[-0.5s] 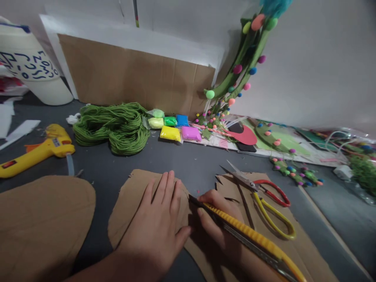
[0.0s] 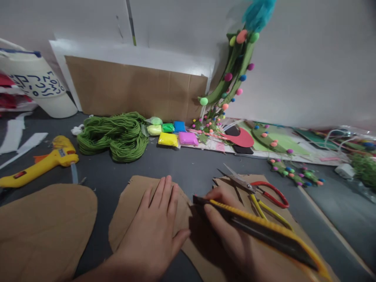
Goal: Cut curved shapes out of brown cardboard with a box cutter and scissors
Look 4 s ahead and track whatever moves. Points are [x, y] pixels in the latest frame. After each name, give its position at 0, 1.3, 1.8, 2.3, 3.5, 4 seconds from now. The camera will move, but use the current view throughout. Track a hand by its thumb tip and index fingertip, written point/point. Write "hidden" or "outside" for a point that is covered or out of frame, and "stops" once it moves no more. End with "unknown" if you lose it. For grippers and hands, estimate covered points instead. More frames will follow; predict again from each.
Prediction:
yellow box cutter: [258, 227] hidden [85, 179] [171, 128] [234, 207] [233, 216]
arched cardboard piece with a narrow neck: [170, 211] [136, 248] [136, 248] [136, 248] [161, 215] [156, 204]
cardboard piece with a rounded end: [46, 233] [46, 233] [49, 236] [98, 154] stops
left hand: [182, 226]/[177, 187] outside outside unknown

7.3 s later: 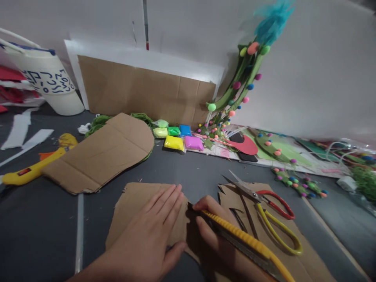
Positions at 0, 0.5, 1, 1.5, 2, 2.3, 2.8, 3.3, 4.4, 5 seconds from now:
yellow box cutter: [240, 239] [243, 239] [243, 241] [243, 241] [236, 242] [246, 241] [238, 229] [232, 233] [232, 239] [231, 235]
arched cardboard piece with a narrow neck: [163, 216] [163, 216] [163, 216] [162, 215] [162, 216] [162, 216] [158, 214] [152, 214] stops
left hand: [180, 239]/[186, 198] [178, 239]/[186, 198] [178, 240]/[185, 199] [178, 239]/[186, 199] [177, 236]/[185, 198] [177, 238]/[185, 199] [175, 232]/[182, 197] stops
right hand: [198, 218]/[195, 216] [204, 220]/[199, 217] [205, 222]/[200, 219] [205, 224]/[200, 220] [202, 222]/[199, 220] [206, 222]/[201, 219] [199, 215]/[195, 215] [192, 215]/[187, 211] [195, 217]/[189, 215] [195, 216]/[189, 215]

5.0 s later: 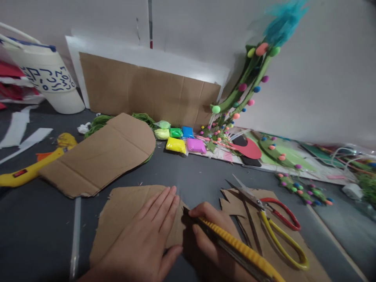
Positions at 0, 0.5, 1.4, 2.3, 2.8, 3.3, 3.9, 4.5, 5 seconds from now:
yellow box cutter: [235, 248] [236, 252] [239, 253] [239, 254] [244, 260] [245, 260] [238, 255] [230, 251] [234, 240]
arched cardboard piece with a narrow neck: [150, 219] [150, 219] [150, 219] [150, 220] [150, 220] [150, 220] [149, 220] [148, 217] [145, 213]
left hand: [176, 239]/[181, 201] [176, 240]/[182, 201] [175, 239]/[182, 200] [172, 237]/[181, 201] [174, 239]/[181, 201] [174, 239]/[181, 201] [171, 236]/[181, 201] [172, 238]/[181, 201] [179, 231]/[179, 196]
right hand: [196, 224]/[190, 222] [198, 227]/[191, 225] [199, 230]/[193, 225] [203, 231]/[197, 228] [205, 233]/[197, 231] [204, 235]/[199, 232] [204, 236]/[198, 232] [202, 234]/[197, 232] [198, 225]/[193, 222]

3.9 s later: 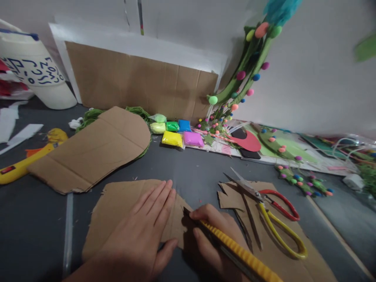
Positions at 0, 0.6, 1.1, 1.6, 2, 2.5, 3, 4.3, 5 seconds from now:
yellow box cutter: [234, 248] [226, 244] [231, 233] [240, 243] [242, 242] [241, 246] [244, 249] [232, 244] [249, 253]
arched cardboard piece with a narrow neck: [144, 215] [143, 212] [139, 208] [143, 210] stops
left hand: [168, 230]/[177, 195] [169, 232]/[177, 195] [175, 225]/[176, 190] [181, 227]/[179, 189] [182, 228]/[179, 190] [179, 222]/[177, 189] [180, 223]/[178, 188] [176, 220]/[177, 188] [179, 223]/[178, 189]
right hand: [199, 229]/[194, 225] [197, 228]/[192, 225] [194, 219]/[188, 216] [194, 221]/[190, 215] [197, 222]/[193, 217] [198, 223]/[193, 219] [199, 223]/[195, 221] [201, 225]/[193, 222] [203, 227]/[198, 225]

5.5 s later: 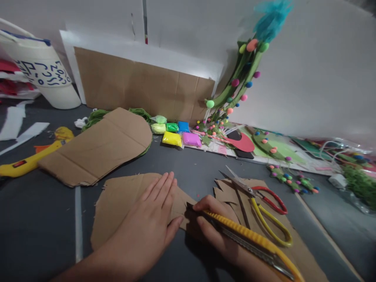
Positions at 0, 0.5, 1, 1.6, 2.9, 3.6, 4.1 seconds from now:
yellow box cutter: [242, 236] [239, 240] [236, 239] [235, 241] [244, 237] [237, 244] [239, 244]
arched cardboard piece with a narrow neck: [145, 204] [146, 205] [144, 205] [144, 205] [147, 212] stops
left hand: [177, 213]/[177, 183] [176, 214]/[177, 185] [178, 215]/[184, 188] [179, 215]/[183, 188] [182, 220]/[188, 193] stops

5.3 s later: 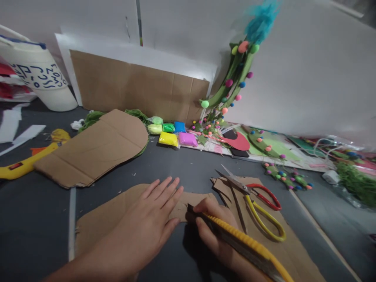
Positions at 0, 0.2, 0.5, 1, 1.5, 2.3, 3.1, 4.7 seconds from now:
yellow box cutter: [240, 239] [242, 239] [235, 245] [223, 229] [229, 184] hidden [196, 181] hidden
arched cardboard piece with a narrow neck: [144, 211] [144, 211] [143, 211] [146, 206] [150, 209] [177, 150] [145, 155] hidden
scissors with red and yellow handles: [250, 193] [250, 193] [250, 193] [250, 193] [250, 193] [250, 193] [248, 191] [223, 156]
left hand: [177, 216]/[185, 190] [178, 217]/[186, 191] [175, 215]/[185, 190] [173, 217]/[181, 191] [167, 237]/[185, 198] [168, 208]/[175, 201] [176, 198]/[165, 207] unknown
right hand: [201, 217]/[197, 218] [202, 219]/[197, 218] [200, 220]/[196, 222] [205, 202]/[198, 188] [225, 181]/[227, 150] [212, 185]/[205, 174] [213, 196]/[211, 202] [229, 166]/[219, 160]

